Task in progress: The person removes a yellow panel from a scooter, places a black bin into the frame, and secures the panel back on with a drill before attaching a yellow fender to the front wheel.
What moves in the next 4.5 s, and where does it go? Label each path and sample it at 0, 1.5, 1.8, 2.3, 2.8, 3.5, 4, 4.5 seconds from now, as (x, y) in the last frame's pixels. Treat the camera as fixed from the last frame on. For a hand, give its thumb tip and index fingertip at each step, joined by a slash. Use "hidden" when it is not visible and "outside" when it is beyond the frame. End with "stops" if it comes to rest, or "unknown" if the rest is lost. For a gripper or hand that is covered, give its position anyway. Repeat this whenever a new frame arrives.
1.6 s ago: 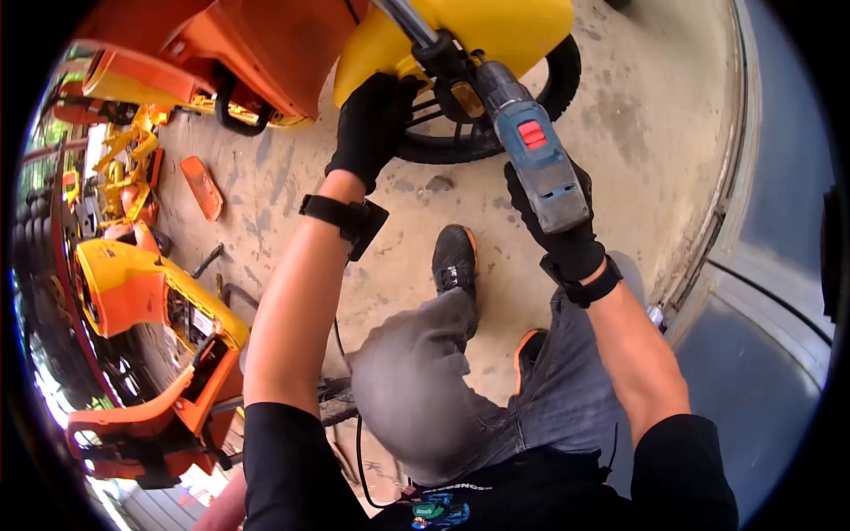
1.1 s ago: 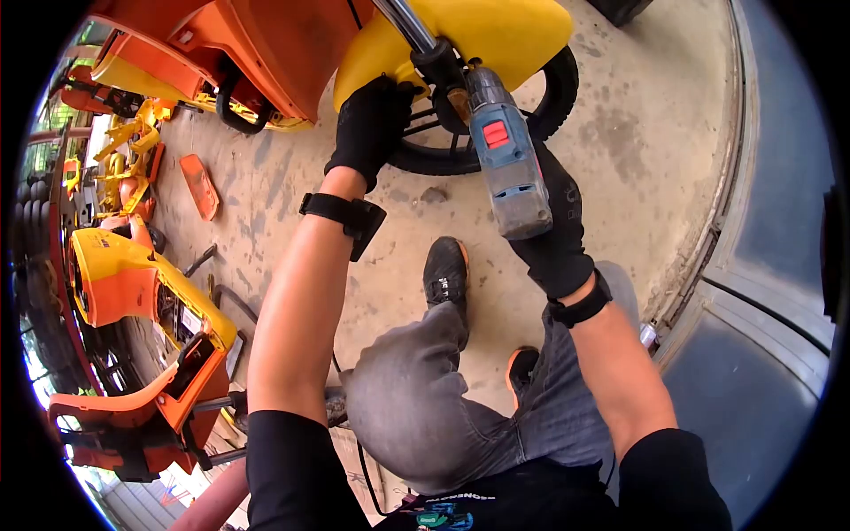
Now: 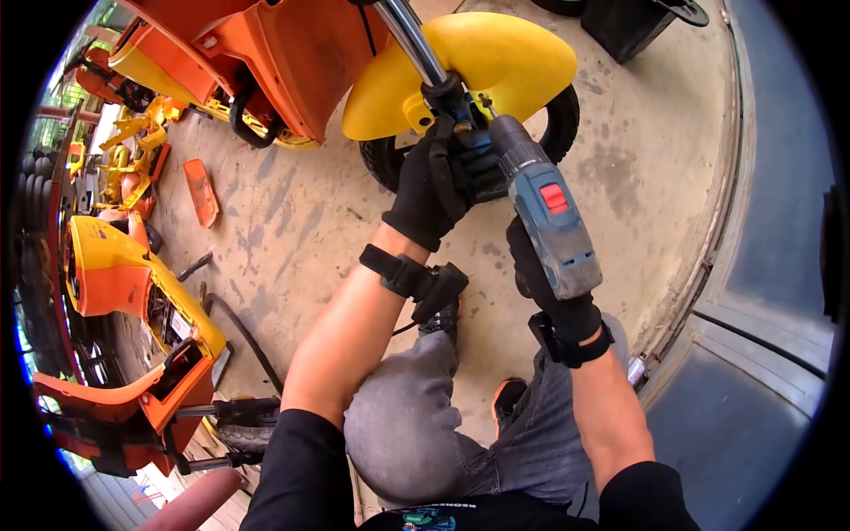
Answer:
blue cordless drill: (547, 210) (717, 326) (720, 348) (722, 363) (681, 332) (437, 247) (473, 214) (461, 217)
left hand: (441, 107)/(483, 128) (533, 366)/(547, 374) (533, 385)/(534, 384) (542, 372)/(544, 372) (541, 300)/(545, 303) (406, 244)/(416, 237) (422, 239)/(434, 237) (422, 239)/(433, 240)
right hand: (527, 226)/(516, 222) (694, 313)/(699, 300) (690, 344)/(696, 334) (696, 354)/(707, 346) (647, 328)/(652, 310) (446, 251)/(435, 236) (474, 226)/(461, 215) (462, 224)/(460, 213)

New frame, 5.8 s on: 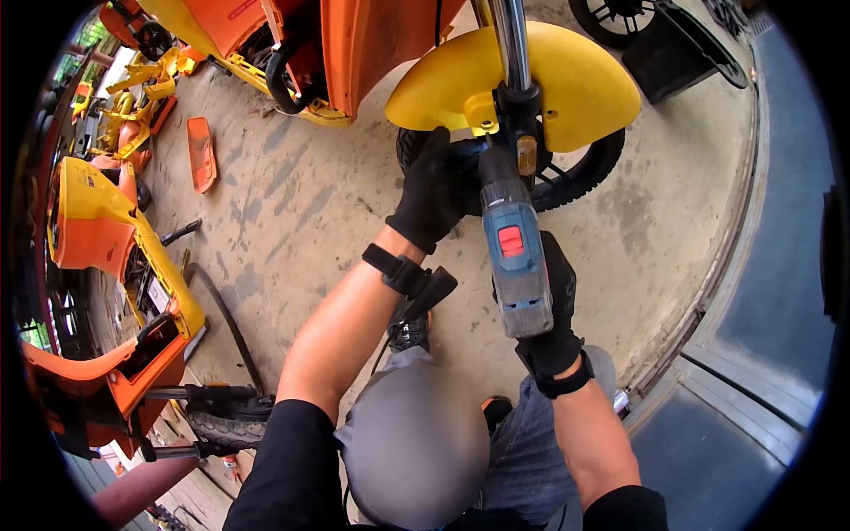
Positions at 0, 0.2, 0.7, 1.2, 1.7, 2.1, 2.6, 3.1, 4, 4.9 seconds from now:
blue cordless drill: (513, 250) (516, 263) (678, 235) (658, 118) (672, 198) (611, 251) (642, 253) (637, 183) (600, 154) (620, 143)
yellow front fender: (521, 82) (521, 82) (521, 82) (523, 84) (531, 114) (435, 171) (472, 174) (478, 169) (501, 148) (529, 143)
scooter front wheel and fork: (525, 153) (525, 153) (525, 153) (527, 153) (518, 182) (465, 235) (480, 222) stops
left hand: (469, 142)/(485, 131) (488, 155)/(491, 141) (409, 140)/(414, 147) (539, 144)/(520, 136) (462, 152)/(450, 146) (398, 162)/(391, 148) (391, 120)/(386, 157) (450, 154)/(424, 139) (439, 138)/(406, 125) (453, 124)/(415, 131)
right hand: (515, 253)/(516, 246) (513, 266)/(517, 260) (640, 232)/(638, 213) (636, 109)/(613, 98) (644, 196)/(629, 178) (588, 285)/(572, 246) (622, 282)/(608, 248) (628, 221)/(607, 198) (621, 179)/(600, 168) (632, 179)/(605, 179)

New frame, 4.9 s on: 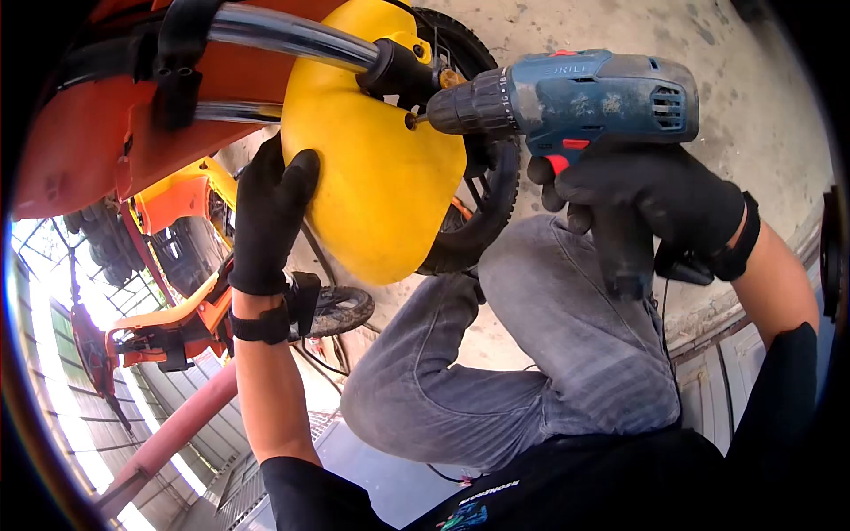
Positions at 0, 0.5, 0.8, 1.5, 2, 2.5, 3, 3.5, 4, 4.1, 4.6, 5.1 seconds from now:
blue cordless drill: (584, 106) (591, 104) (597, 104) (610, 118) (641, 89) (634, 110) (675, 70) (574, 49) (559, 47) (557, 40) (562, 28) (574, 36)
yellow front fender: (372, 159) (370, 158) (371, 168) (371, 168) (371, 168) (371, 168) (371, 168) (378, 142) (378, 140) (378, 142) (381, 142) (357, 153)
left hand: (309, 149)/(310, 138) (313, 149)/(312, 138) (332, 145)/(287, 119) (402, 141)/(397, 123) (325, 124)/(344, 122) (387, 125)/(410, 126) (250, 181)/(270, 166) (280, 175)/(282, 139) (278, 174)/(298, 136) (293, 164)/(299, 135) (269, 140)/(303, 140) (273, 146)/(308, 133)
right hand: (576, 182)/(550, 163) (582, 183)/(564, 168) (591, 181)/(577, 177) (624, 212)/(586, 178) (644, 165)/(604, 125) (639, 208)/(595, 176) (666, 138)/(630, 101) (563, 105)/(545, 90) (582, 73)/(549, 38) (579, 67)/(550, 34) (589, 69)/(564, 52) (588, 80)/(563, 54)

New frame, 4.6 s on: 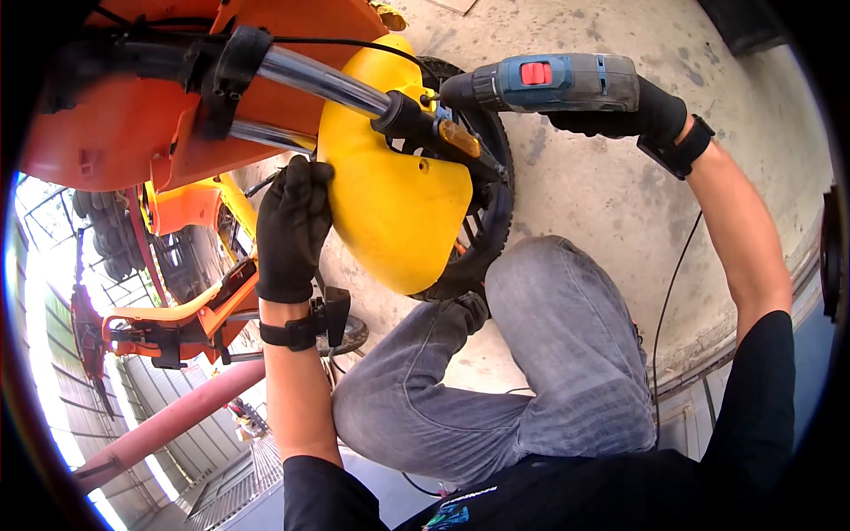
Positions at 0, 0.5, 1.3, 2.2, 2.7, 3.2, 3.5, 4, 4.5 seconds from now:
blue cordless drill: (547, 84) (558, 90) (631, 163) (626, 167) (617, 185) (621, 194) stops
yellow front fender: (389, 177) (369, 184) (369, 184) (369, 184) (362, 202) (359, 200) (345, 208) (353, 206) (413, 167)
scooter front wheel and fork: (475, 181) (475, 181) (475, 181) (475, 181) (475, 181) (475, 181) (475, 181) (475, 181) (449, 229)
left hand: (296, 163)/(324, 168) (301, 169)/(329, 162) (361, 138)/(445, 150) (276, 199)/(302, 197) (308, 182)/(345, 223) (308, 175)/(354, 204) (300, 172)/(350, 180) (310, 178)/(356, 188) (349, 192)/(383, 184)
right hand: (568, 120)/(548, 105) (568, 129)/(548, 106) (602, 215)/(596, 190) (637, 192)/(635, 166) (637, 203)/(635, 172) (433, 211)/(435, 210) (404, 221)/(404, 218) (423, 216)/(422, 208) (431, 188)/(445, 130)

